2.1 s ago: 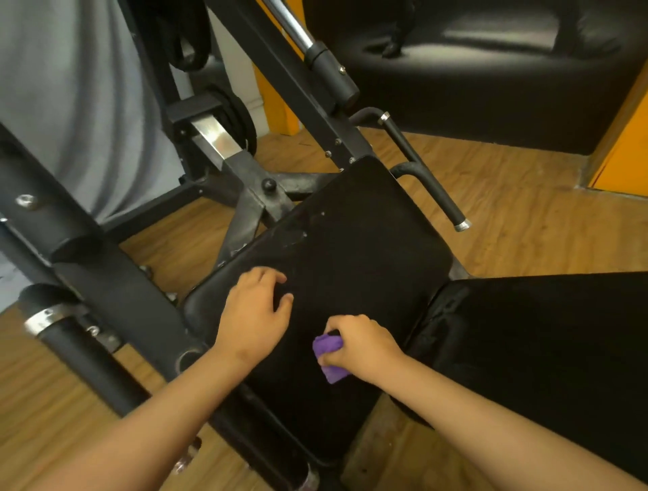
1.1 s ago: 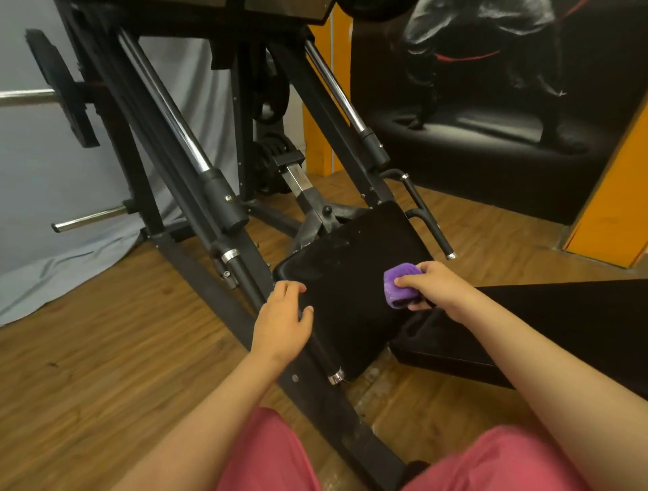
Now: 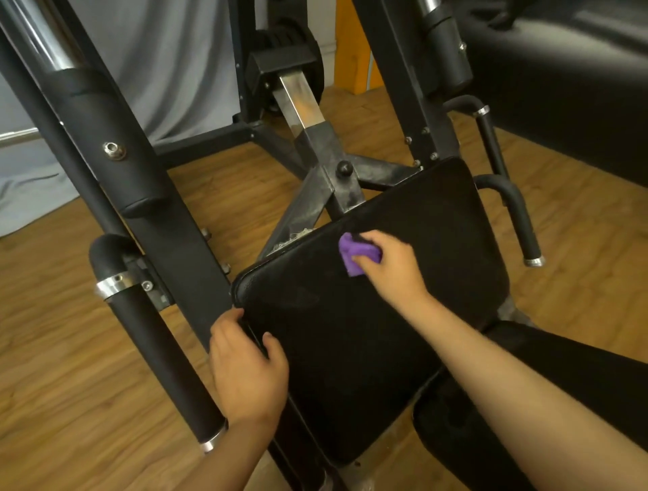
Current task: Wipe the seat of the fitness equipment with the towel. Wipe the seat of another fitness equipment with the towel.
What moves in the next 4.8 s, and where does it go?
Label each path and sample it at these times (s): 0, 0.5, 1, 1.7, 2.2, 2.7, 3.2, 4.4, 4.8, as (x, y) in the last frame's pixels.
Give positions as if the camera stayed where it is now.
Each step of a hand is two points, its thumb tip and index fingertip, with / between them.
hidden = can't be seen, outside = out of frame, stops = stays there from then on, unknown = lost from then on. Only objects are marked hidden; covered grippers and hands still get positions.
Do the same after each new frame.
purple and black towel: (357, 253) (353, 221) (361, 264) (405, 407) outside outside (307, 334) outside hidden
left hand: (266, 334)/(240, 310) (267, 334)/(244, 308) (264, 335)/(246, 310) outside/(238, 448) outside outside (163, 389)/(157, 408) unknown
right hand: (358, 255)/(353, 240) (355, 219)/(358, 205) (366, 265)/(373, 248) (405, 405)/(416, 382) outside outside (305, 330)/(318, 321) outside unknown

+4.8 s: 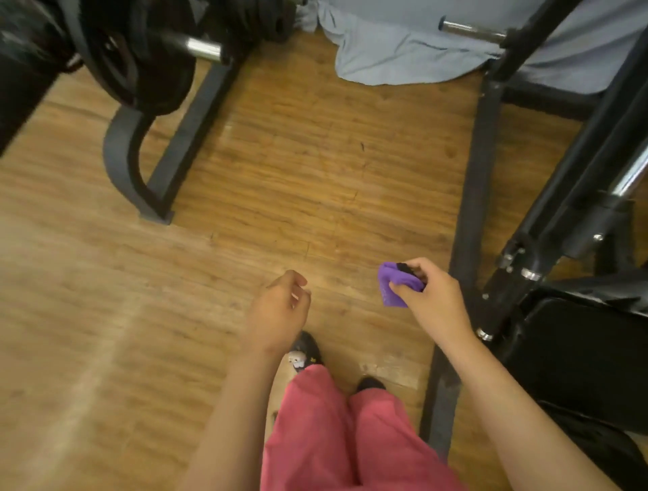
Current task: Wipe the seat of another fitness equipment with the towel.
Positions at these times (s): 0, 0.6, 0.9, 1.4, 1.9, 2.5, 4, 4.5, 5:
purple and black towel: (398, 282) (75, 271) outside outside outside hidden hidden hidden hidden
left hand: (307, 289)/(307, 285) outside outside outside outside unknown
right hand: (394, 285)/(394, 273) (81, 273)/(71, 265) outside outside outside unknown

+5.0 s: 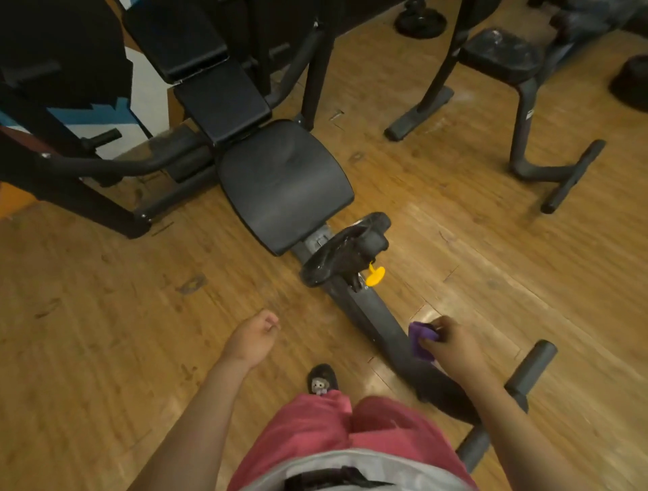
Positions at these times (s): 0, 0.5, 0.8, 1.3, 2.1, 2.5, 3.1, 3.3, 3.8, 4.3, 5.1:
purple and black towel: (423, 339) (400, 251) (397, 218) (387, 222) (390, 227) (387, 222) (379, 230) (385, 218) (387, 208) (385, 230) (400, 231)
left hand: (276, 325)/(279, 326) (317, 280)/(318, 281) (342, 240)/(332, 234) (349, 221)/(334, 233) (359, 224)/(348, 231) (359, 224)/(347, 221) (355, 227)/(360, 218) (359, 224)/(361, 216) (358, 221)/(363, 216) (355, 222)/(358, 215) (379, 258)/(377, 249)
right hand: (423, 337)/(425, 331) (400, 250)/(401, 245) (398, 219)/(394, 214) (386, 222)/(380, 218) (386, 232)/(382, 219) (385, 220)/(382, 217) (377, 229)/(375, 227) (384, 216)/(381, 212) (384, 210)/(381, 208) (383, 228)/(382, 226) (396, 229)/(400, 221)

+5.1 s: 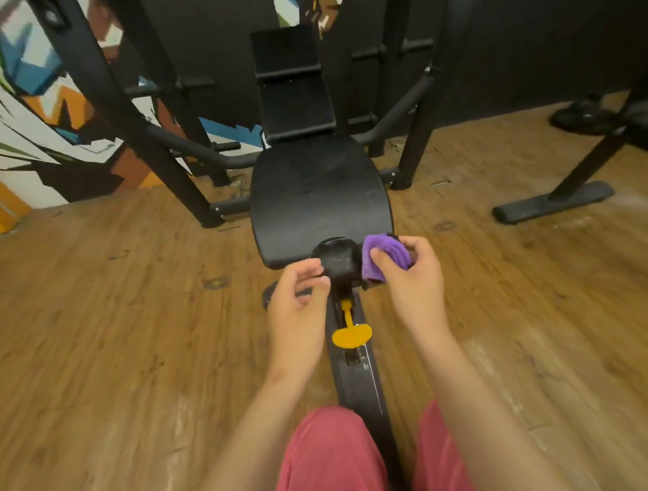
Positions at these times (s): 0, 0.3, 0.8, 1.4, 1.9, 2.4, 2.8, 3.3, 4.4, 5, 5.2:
purple and black towel: (384, 256) (348, 247) (296, 256) (296, 273) (295, 291) (299, 285) (302, 290) (298, 260) (261, 290) (249, 299) (252, 300)
left hand: (322, 279)/(324, 262) (346, 253)/(347, 240) (297, 251)/(290, 247) (300, 269)/(292, 264) (305, 288)/(296, 281) (308, 282)/(300, 277) (312, 286)/(303, 283) (306, 257)/(301, 249) (269, 288)/(265, 285) (256, 296)/(253, 294) (260, 297)/(258, 295)
right hand: (375, 248)/(389, 239) (343, 259)/(346, 232) (377, 231)/(364, 232) (327, 221)/(318, 239) (320, 224)/(317, 243) (331, 222)/(319, 241) stops

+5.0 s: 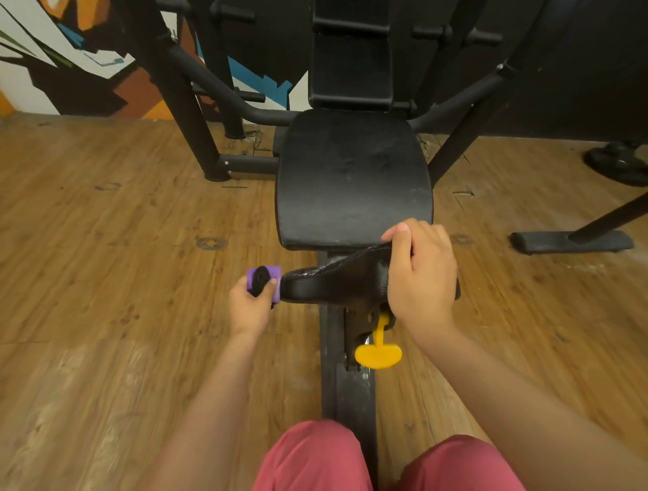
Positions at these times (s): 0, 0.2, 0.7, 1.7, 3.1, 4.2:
purple and black towel: (263, 282) (268, 286) (267, 284) (265, 278) (426, 229) (359, 230)
left hand: (273, 281)/(268, 278) (278, 284)/(276, 280) (277, 285)/(277, 279) (275, 276)/(272, 271) (378, 219)/(386, 214) (339, 262)/(349, 260)
right hand: (412, 226)/(385, 241) (411, 225)/(385, 242) (402, 227)/(386, 244) (414, 227)/(386, 243) (427, 250)/(423, 218) (353, 243)/(358, 233)

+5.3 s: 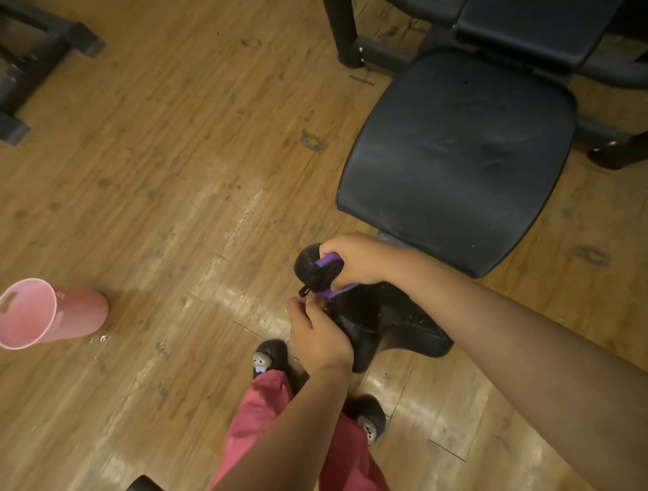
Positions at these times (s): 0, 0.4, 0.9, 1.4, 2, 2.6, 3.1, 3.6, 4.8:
purple and black towel: (328, 275) (329, 264) (319, 261) (311, 250) (311, 233) (330, 233) (388, 253) (413, 266) (466, 323)
left hand: (308, 302)/(321, 304) (314, 302)/(321, 302) (321, 302)/(328, 300) (322, 301)/(330, 299) (326, 305)/(332, 303) (327, 304)/(332, 302) (327, 305)/(335, 306) (324, 304)/(333, 310) (333, 296)/(339, 295)
right hand: (333, 290)/(331, 271) (330, 278)/(331, 263) (320, 274)/(323, 259) (314, 261)/(316, 248) (310, 245)/(313, 234) (327, 242)/(327, 227) (386, 263)/(387, 250) (410, 280)/(412, 265) (453, 330)/(467, 330)

